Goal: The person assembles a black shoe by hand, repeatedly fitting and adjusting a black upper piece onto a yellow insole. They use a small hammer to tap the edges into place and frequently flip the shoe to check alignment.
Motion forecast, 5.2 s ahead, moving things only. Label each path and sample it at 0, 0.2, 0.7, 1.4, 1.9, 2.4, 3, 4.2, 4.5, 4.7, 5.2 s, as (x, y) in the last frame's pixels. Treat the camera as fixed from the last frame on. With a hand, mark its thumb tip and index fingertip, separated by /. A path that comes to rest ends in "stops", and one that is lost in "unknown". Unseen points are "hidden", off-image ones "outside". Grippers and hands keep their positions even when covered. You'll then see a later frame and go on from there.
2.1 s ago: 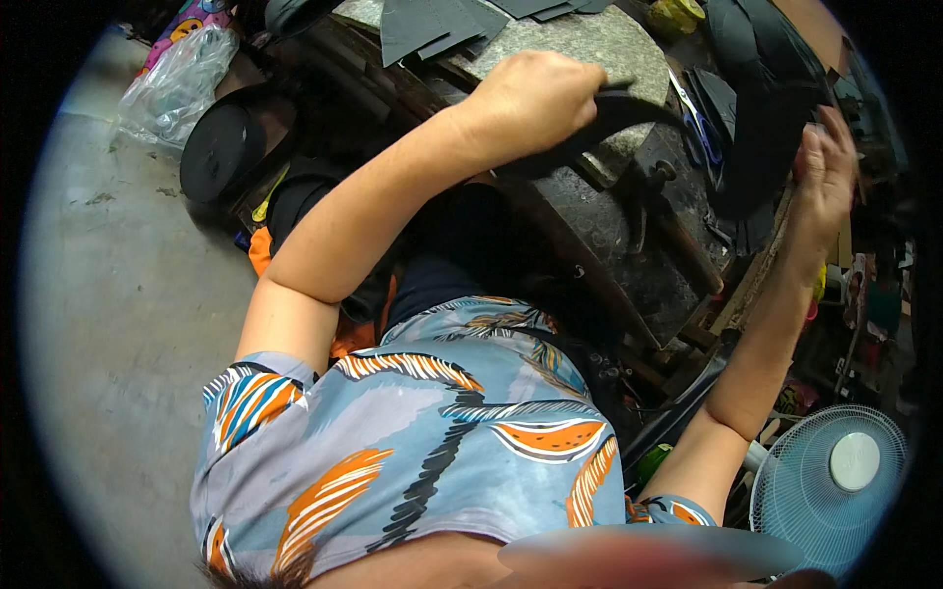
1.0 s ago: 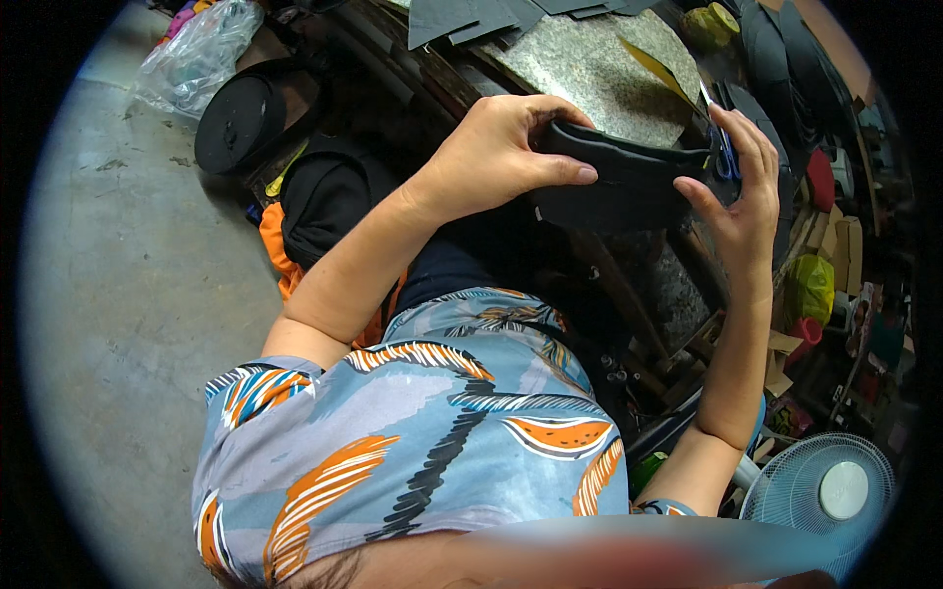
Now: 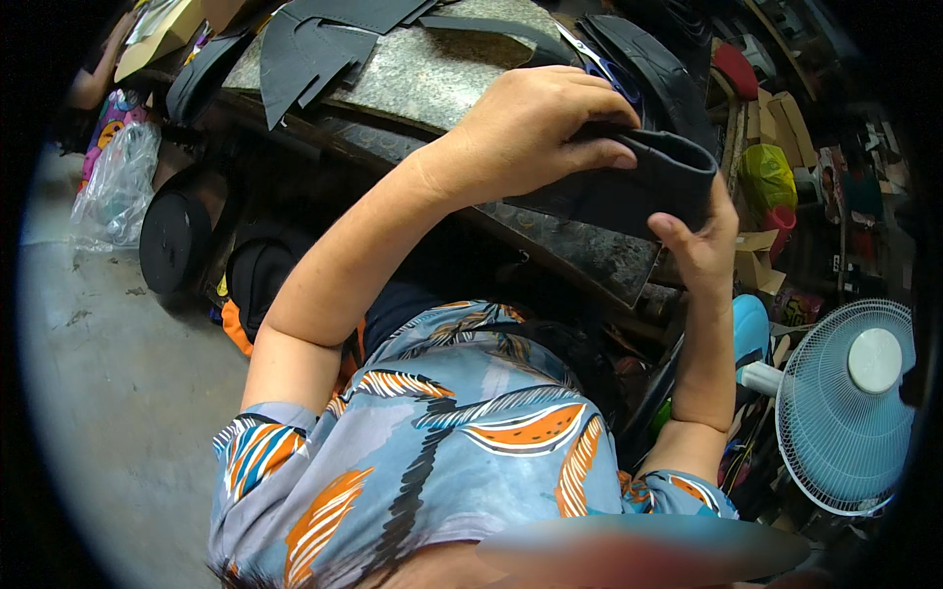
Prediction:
black shoe upper with yellow lining: (626, 188) (620, 190) (616, 195) (599, 211) (595, 220) (559, 177) (530, 193) (469, 180) (458, 179) (458, 181) (474, 175)
left hand: (616, 165)/(636, 122) (616, 173)/(621, 133) (614, 168)/(616, 140) (597, 182)/(606, 158) (591, 192)/(608, 162) (510, 247)/(487, 194) (471, 189)/(451, 158) (475, 155)/(441, 145) (460, 141)/(443, 142) (465, 140)/(451, 140) (470, 148)/(452, 137)
right hand: (640, 212)/(662, 146) (650, 191)/(668, 147) (651, 185)/(651, 150) (635, 194)/(629, 182) (619, 200)/(628, 176) (637, 194)/(641, 183) (587, 224)/(596, 217) (482, 240)/(491, 246) (473, 237)/(480, 241) (472, 233)/(481, 242) (463, 252)/(473, 259)

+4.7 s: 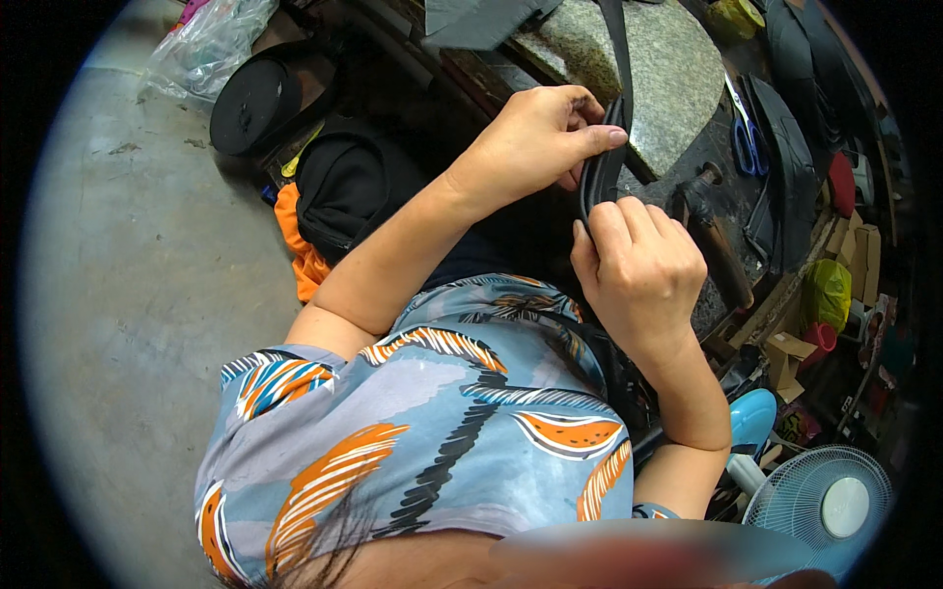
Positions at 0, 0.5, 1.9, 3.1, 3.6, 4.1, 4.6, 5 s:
black shoe upper with yellow lining: (603, 169) (619, 172) (654, 204) (628, 176) (689, 180) (739, 223) (718, 230) (722, 233)
left hand: (626, 136)/(604, 128) (626, 145)/(608, 125) (639, 156)/(657, 145) (680, 113)/(660, 90) (686, 104)/(664, 73) (721, 209)/(766, 183) (731, 214)/(750, 192) (722, 207)/(745, 190)
right hand: (596, 224)/(604, 238) (577, 237)/(587, 249) (801, 215)/(795, 193) (737, 343)/(803, 262) (664, 229)/(737, 176) (757, 239)/(782, 206) (751, 235)/(765, 209) (757, 244)/(760, 216)

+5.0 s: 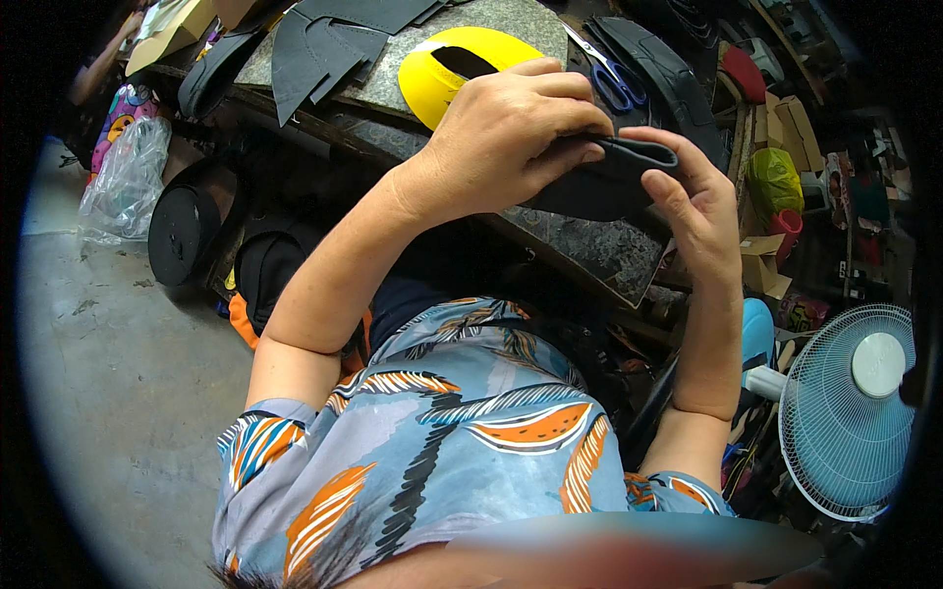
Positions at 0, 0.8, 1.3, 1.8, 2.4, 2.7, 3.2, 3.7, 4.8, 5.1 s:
black shoe upper with yellow lining: (597, 180) (587, 197) (550, 168) (534, 176) (500, 195) (489, 205) (465, 194) (456, 158) (469, 158) (499, 149)
left hand: (586, 156)/(600, 128) (596, 173)/(607, 133) (504, 212)/(511, 168) (478, 192)/(493, 175) (469, 171)/(493, 162) (471, 175)/(486, 168) (442, 158)/(464, 143) (425, 123)/(460, 97) (470, 151)/(472, 123) (503, 149)/(520, 131)
right hand: (636, 171)/(630, 143) (626, 181)/(633, 164) (633, 193)/(640, 185) (611, 222)/(614, 211) (567, 254)/(578, 244) (544, 270)/(559, 258) (533, 292)/(532, 264) (611, 104)/(580, 104) (669, 119)/(646, 95) (645, 105)/(622, 97)

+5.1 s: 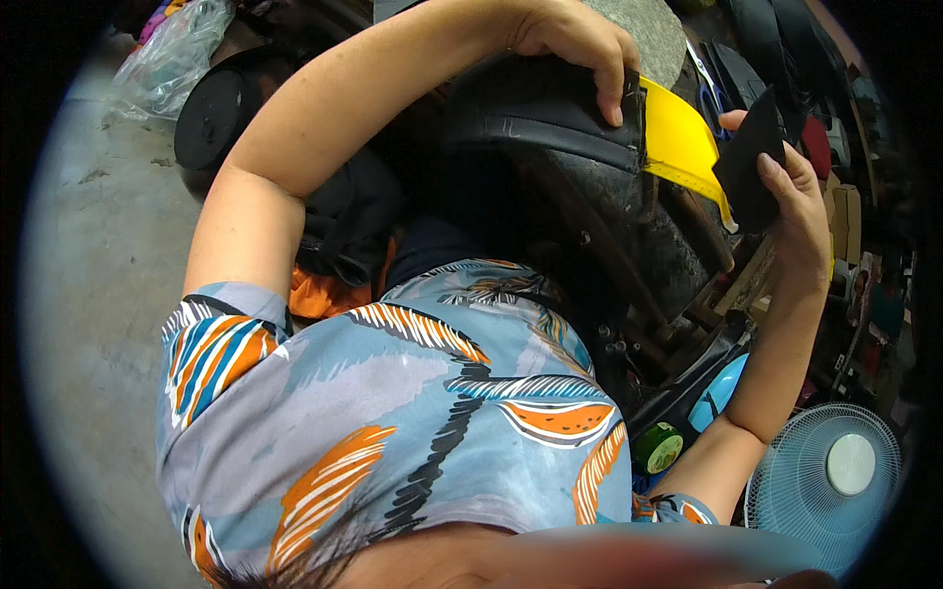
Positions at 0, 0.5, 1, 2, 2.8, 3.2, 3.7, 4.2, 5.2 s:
black shoe upper with yellow lining: (597, 125) (600, 136) (628, 122) (690, 129) (679, 165) (676, 171) (672, 175) (666, 186) (653, 187)
left hand: (606, 127)/(620, 116) (604, 152)/(641, 136) (646, 108)/(676, 52) (670, 84)/(697, 77) (645, 95)/(673, 101) (641, 105)/(668, 111) (639, 106)/(667, 115) (640, 116)/(665, 129) (626, 130)/(662, 127)
right hand: (751, 144)/(727, 125) (669, 164)/(649, 150) (689, 134)/(670, 122) (736, 144)/(704, 116) (735, 155)/(723, 143) (728, 162)/(714, 151) (719, 165)/(703, 153) (729, 157)/(714, 148) (723, 168)/(704, 153)

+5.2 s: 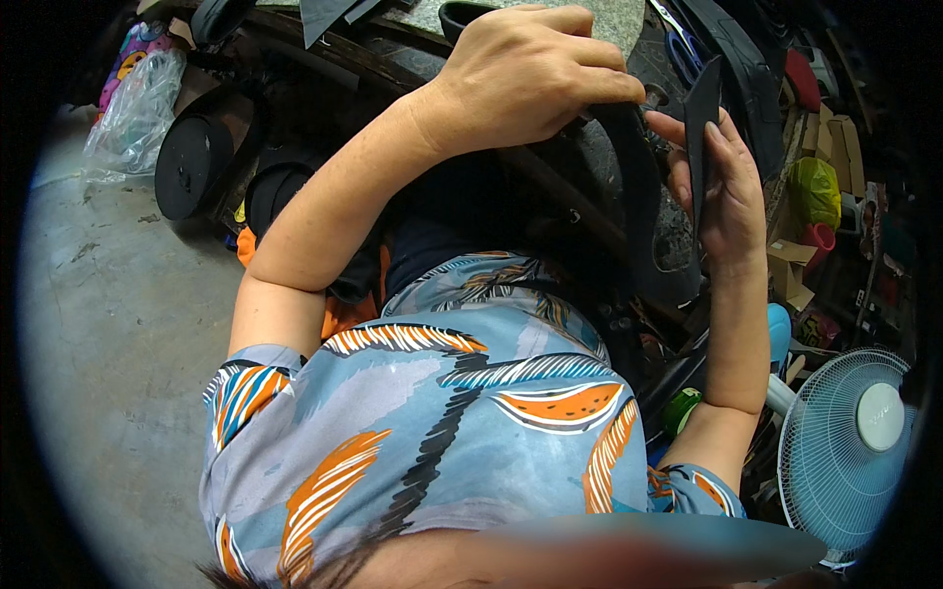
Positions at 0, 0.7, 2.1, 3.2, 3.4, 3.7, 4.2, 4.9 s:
black shoe upper with yellow lining: (634, 155) (629, 156) (628, 157) (637, 131) (647, 117) (610, 120) (599, 115) (579, 126)
left hand: (592, 99)/(630, 89) (576, 97)/(622, 97) (580, 100)/(637, 100) (587, 129)/(645, 163) (587, 106)/(638, 126) (550, 121)/(594, 133) (514, 101)/(524, 93) (553, 102)/(541, 103)
right hand: (708, 121)/(685, 107) (688, 136)/(672, 119) (668, 143)/(655, 131) (673, 137)/(661, 111) (672, 115)/(663, 82) (631, 117)/(623, 91) (631, 116)/(612, 81) (599, 170)/(615, 121)

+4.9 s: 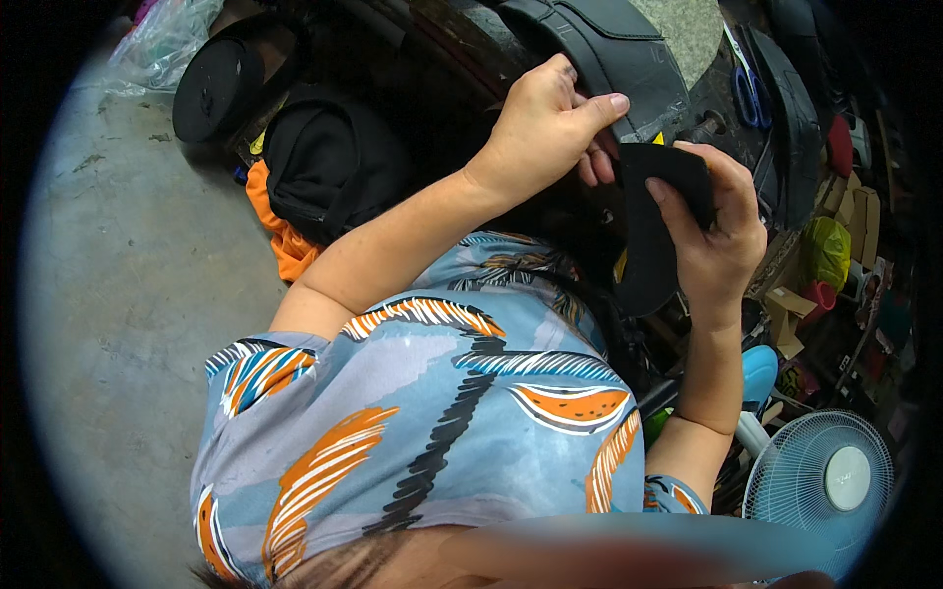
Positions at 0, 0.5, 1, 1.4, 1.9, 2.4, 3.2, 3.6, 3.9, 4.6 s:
black shoe upper with yellow lining: (645, 133) (648, 129) (650, 135) (653, 129) (640, 125) (640, 131) (634, 140) (636, 154) (674, 164) (625, 97)
left hand: (626, 103)/(610, 99) (618, 99)/(609, 95) (626, 108)/(612, 109) (634, 146)/(619, 107) (623, 157)/(621, 143) (622, 160)/(618, 156) (624, 178)/(616, 179) (641, 200)/(614, 210) (625, 149)/(623, 113) (551, 23)/(570, 44)
right hand: (654, 180)/(683, 138) (681, 175)/(703, 139) (660, 162)/(679, 126) (655, 163)/(672, 129) (665, 140)/(670, 142) (668, 148)/(677, 155) (665, 150)/(664, 165) (661, 125)/(655, 147) (683, 88)/(669, 118) (708, 193)/(748, 115)

